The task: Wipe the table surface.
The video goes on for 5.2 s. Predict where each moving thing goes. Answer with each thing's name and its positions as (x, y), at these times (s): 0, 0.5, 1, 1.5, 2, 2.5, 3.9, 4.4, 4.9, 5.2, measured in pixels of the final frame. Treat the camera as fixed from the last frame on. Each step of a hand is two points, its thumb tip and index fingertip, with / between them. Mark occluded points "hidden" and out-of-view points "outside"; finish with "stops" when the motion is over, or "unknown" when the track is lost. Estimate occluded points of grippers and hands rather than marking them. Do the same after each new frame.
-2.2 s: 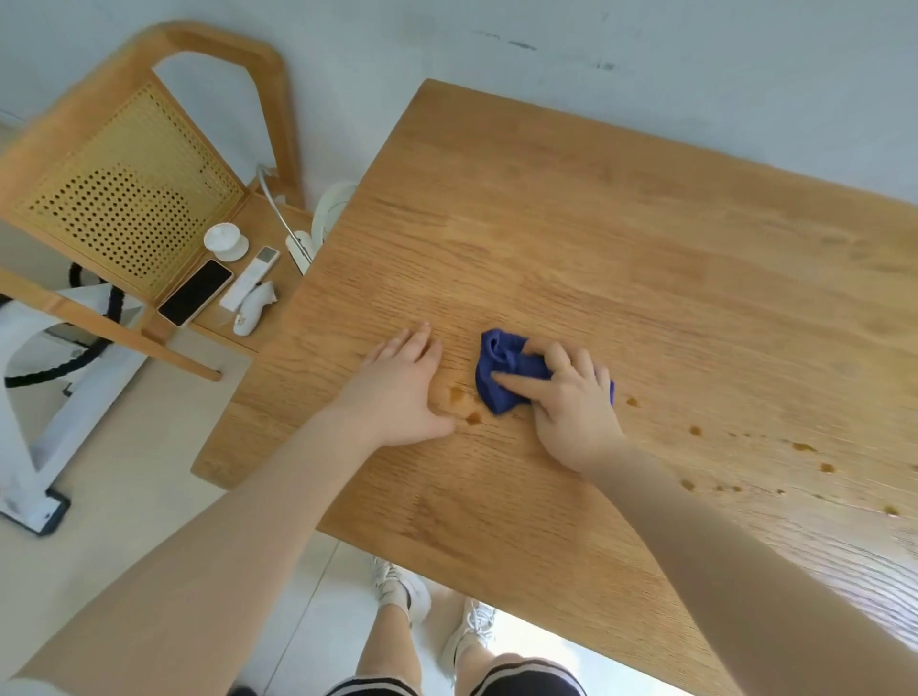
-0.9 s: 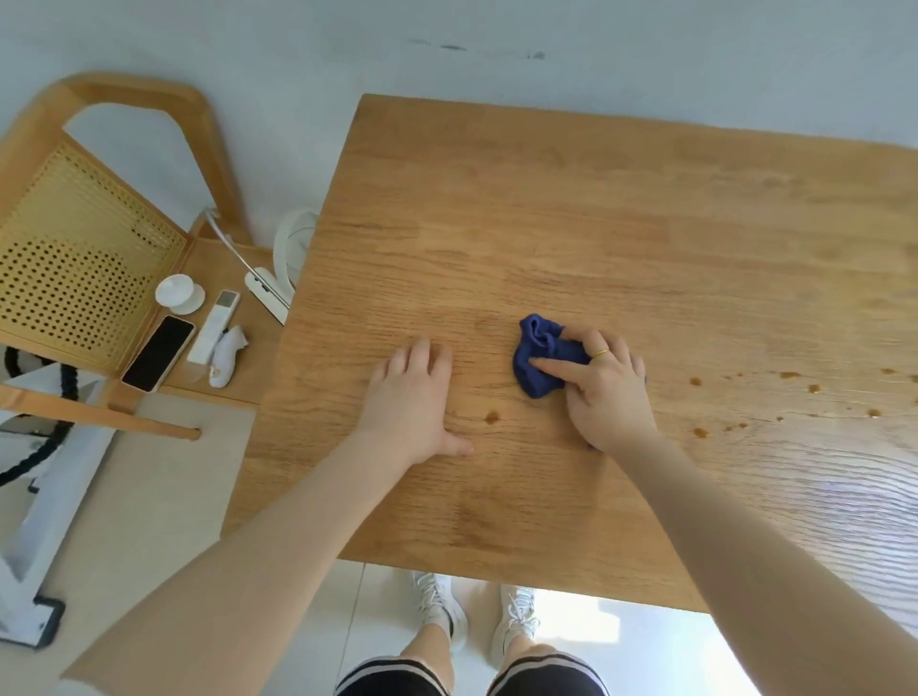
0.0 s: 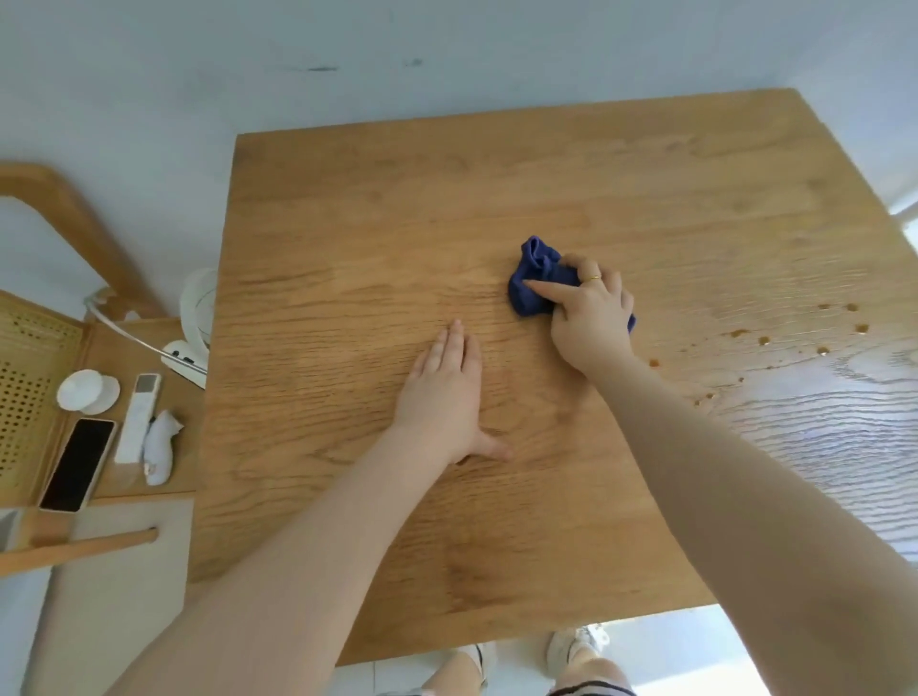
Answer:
blue cloth: (542, 278) (550, 268) (569, 260) (591, 267) (594, 264) (613, 269) (700, 336) (713, 330) (725, 339) (713, 256)
left hand: (515, 449)/(472, 320) (515, 449)/(472, 316) (580, 418)/(504, 325) (613, 419)/(516, 321) (617, 421)/(518, 320) (616, 419)/(517, 319) (739, 410)/(648, 309) (731, 421)/(645, 314) stops
right hand: (561, 300)/(526, 284) (572, 289)/(534, 276) (590, 276)/(551, 267) (615, 284)/(576, 277) (615, 281)/(577, 265) (630, 292)/(596, 266) (736, 340)/(691, 347) (746, 332)/(701, 339) (766, 356)/(711, 354) (736, 279)/(696, 264)

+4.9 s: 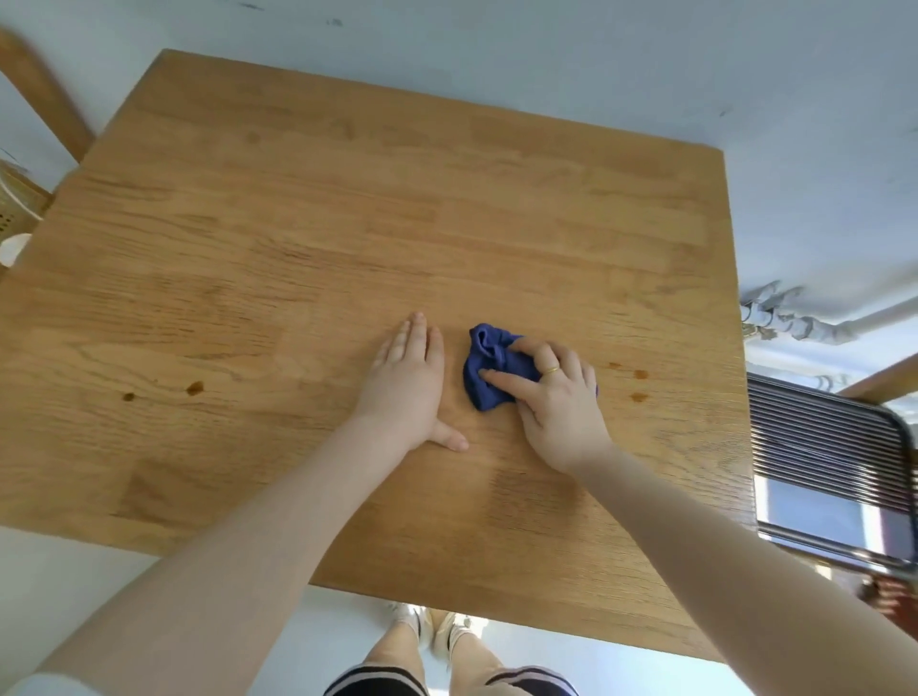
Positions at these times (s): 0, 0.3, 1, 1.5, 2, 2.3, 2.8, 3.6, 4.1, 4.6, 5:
blue cloth: (499, 364) (531, 285) (527, 351) (560, 342) (595, 340) (610, 279) (654, 317) (690, 329) (682, 379) (654, 421) (593, 490)
left hand: (471, 443)/(433, 316) (472, 445)/(435, 316) (472, 446)/(436, 316) (483, 431)/(447, 313) (607, 420)/(546, 329) (624, 423)/(565, 315) (622, 428)/(569, 324) (657, 466)/(621, 344) (613, 515)/(600, 379) (557, 543)/(542, 413) (554, 540)/(543, 412)
right hand: (525, 392)/(486, 376) (544, 313)/(517, 288) (537, 381)/(513, 357) (583, 376)/(545, 348) (620, 368)/(579, 348) (628, 304)/(593, 280) (673, 352)/(645, 328) (716, 357)/(673, 335) (703, 412)/(665, 383) (673, 455)/(639, 421) (611, 529)/(575, 494)

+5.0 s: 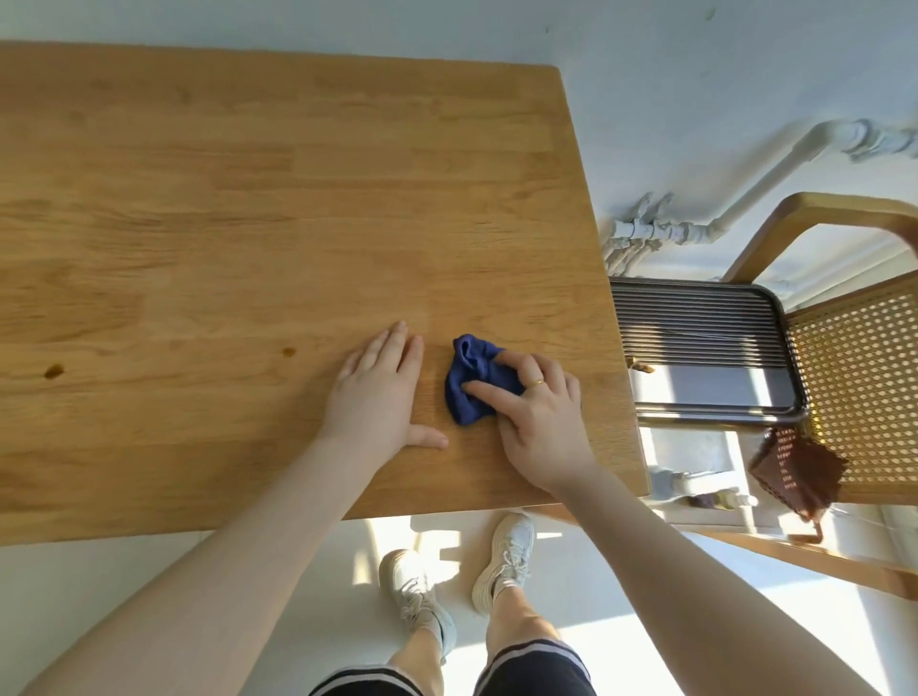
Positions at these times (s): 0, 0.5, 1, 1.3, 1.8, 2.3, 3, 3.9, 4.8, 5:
blue cloth: (480, 379) (448, 392) (402, 393) (365, 319) (333, 321) (296, 317) (231, 385) (186, 325) (79, 371) (50, 363)
left hand: (453, 432)/(422, 320) (452, 428)/(409, 316) (356, 459)/(272, 379) (356, 454)/(270, 381) (316, 438)/(269, 381) (234, 475)/(152, 378) (204, 502)/(154, 370) (200, 498)/(47, 388) outside outside
right hand: (500, 408)/(467, 388) (471, 422)/(435, 402) (440, 422)/(396, 406) (401, 344)/(362, 327) (367, 353)/(330, 331) (324, 349)/(289, 319) (260, 419)/(227, 395) (221, 347)/(177, 325) (115, 392)/(75, 382) (82, 404)/(49, 378)

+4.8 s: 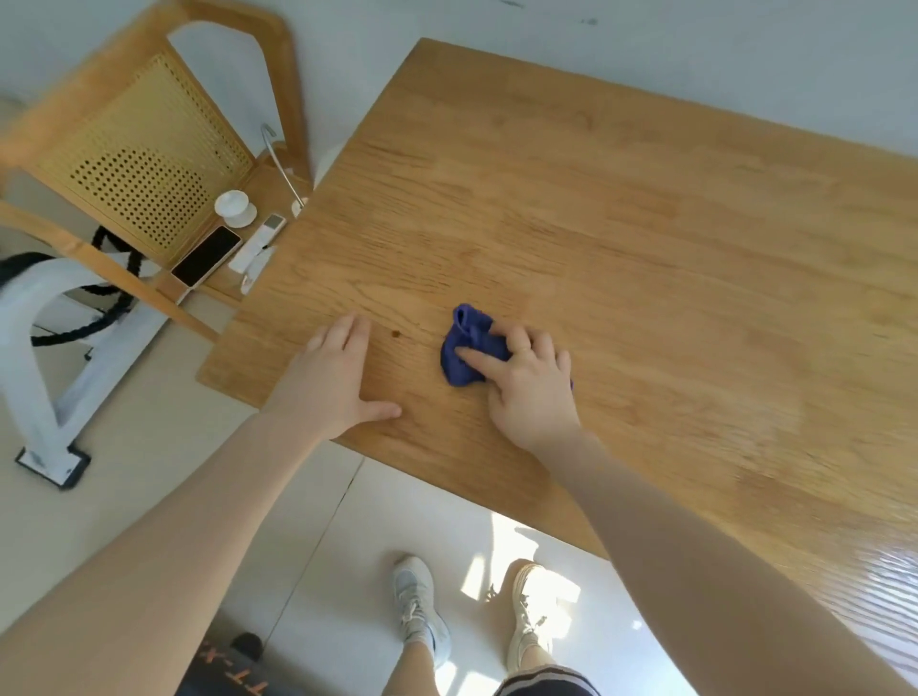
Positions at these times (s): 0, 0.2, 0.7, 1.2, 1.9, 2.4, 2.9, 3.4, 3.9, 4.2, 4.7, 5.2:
blue cloth: (473, 346) (455, 331) (411, 329) (374, 349) (367, 295) (341, 309) (288, 287) (249, 331) (302, 348) (315, 344) (460, 382) (433, 399)
left hand: (407, 405)/(367, 306) (379, 399)/(357, 291) (360, 406)/(337, 288) (363, 404)/(339, 288) (363, 404)/(333, 284) (299, 398)/(266, 293) (273, 397)/(242, 294) (189, 302)/(230, 302) (225, 340)/(257, 292) (257, 397)/(279, 301) (256, 399)/(278, 302) (329, 425)/(356, 330)
right hand: (497, 375)/(462, 352) (469, 375)/(443, 341) (423, 371)/(400, 337) (384, 381)/(365, 356) (380, 322)/(359, 299) (363, 336)/(335, 314) (301, 322)/(279, 289) (259, 363)/(245, 334) (298, 390)/(296, 349) (288, 380)/(315, 348) (434, 411)/(462, 386) (415, 432)/(428, 405)

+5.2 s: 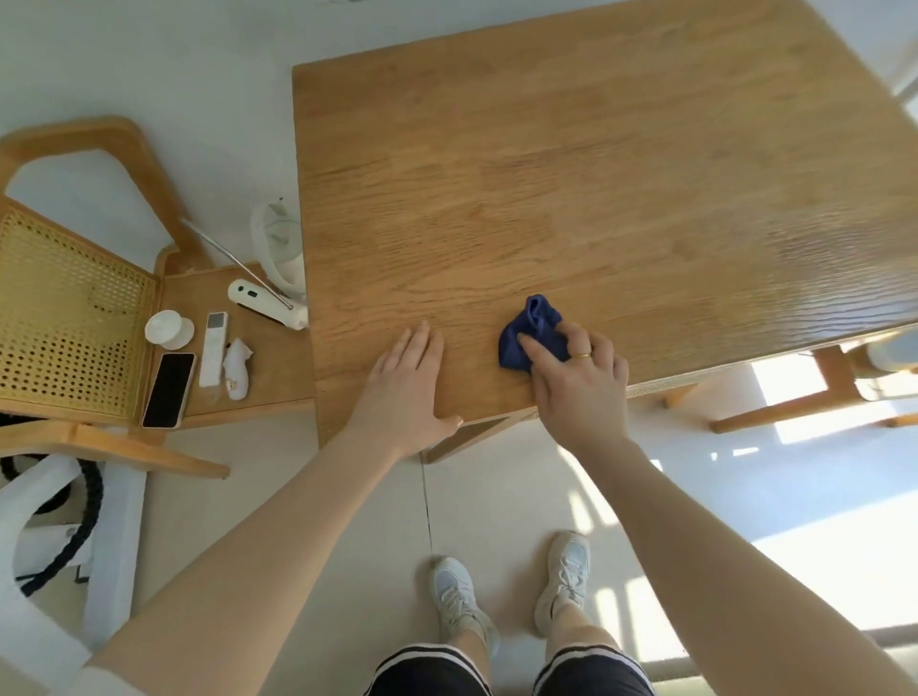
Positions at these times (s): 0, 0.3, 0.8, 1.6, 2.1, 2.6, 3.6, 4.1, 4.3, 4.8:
blue cloth: (534, 333) (655, 301) (909, 253) (515, 287) (351, 214) (270, 87) (294, 151) (304, 175) (298, 142) (298, 192)
left hand: (467, 407)/(437, 317) (591, 388)/(563, 303) (742, 320)/(715, 264) (394, 344)/(378, 281) (223, 235)/(235, 207) (231, 74)/(249, 75) (249, 87)/(278, 68) (274, 95)/(307, 66) (274, 85)/(307, 61) (276, 112)/(301, 75)
right hand: (539, 366)/(529, 343) (661, 332)/(648, 313) (910, 279)/(898, 263) (514, 255)/(502, 242) (350, 180)/(338, 163) (272, 112)/(273, 95) (285, 161)/(305, 174) (296, 193)/(298, 196) (291, 144)/(306, 158) (289, 198)/(303, 213)

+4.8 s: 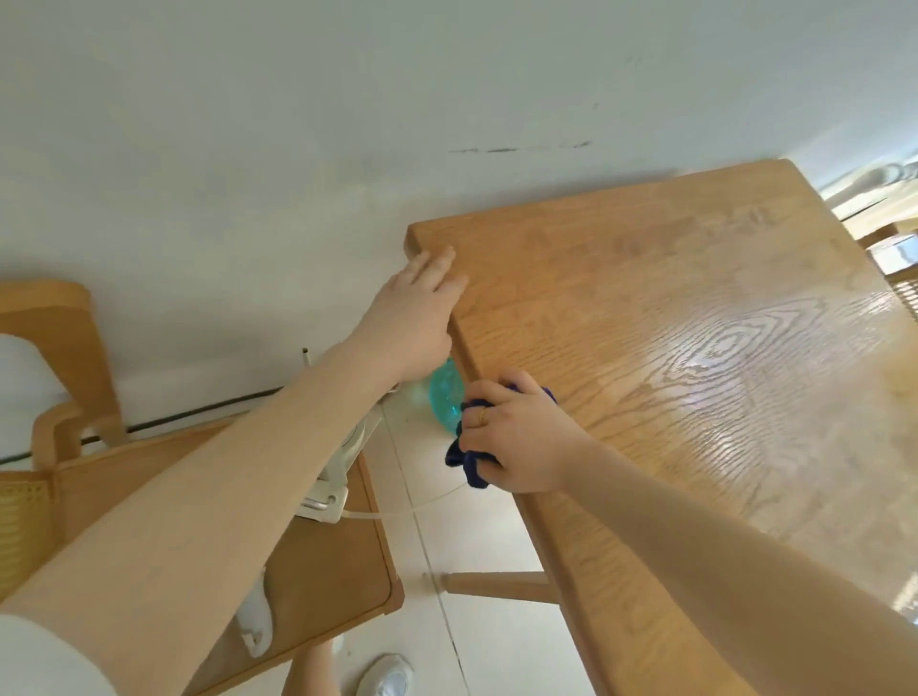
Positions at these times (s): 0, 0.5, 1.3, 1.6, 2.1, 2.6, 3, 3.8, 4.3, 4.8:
blue cloth: (480, 435) (546, 564) outside outside outside (809, 692) (850, 628) (827, 671) (858, 600) (900, 556)
left hand: (432, 317)/(460, 262) (490, 447)/(527, 417) (521, 547)/(556, 481) (583, 656)/(625, 599) outside/(666, 642) outside/(723, 647) outside/(737, 651) (788, 663)/(797, 589) (851, 602)/(907, 521) (836, 591)/(865, 514)
right hand: (484, 455)/(487, 461) (541, 613)/(539, 606) outside/(604, 651) outside outside (777, 688)/(839, 683) (830, 636)/(867, 609) (801, 681)/(827, 641) (842, 605)/(875, 582) (879, 558)/(909, 533)

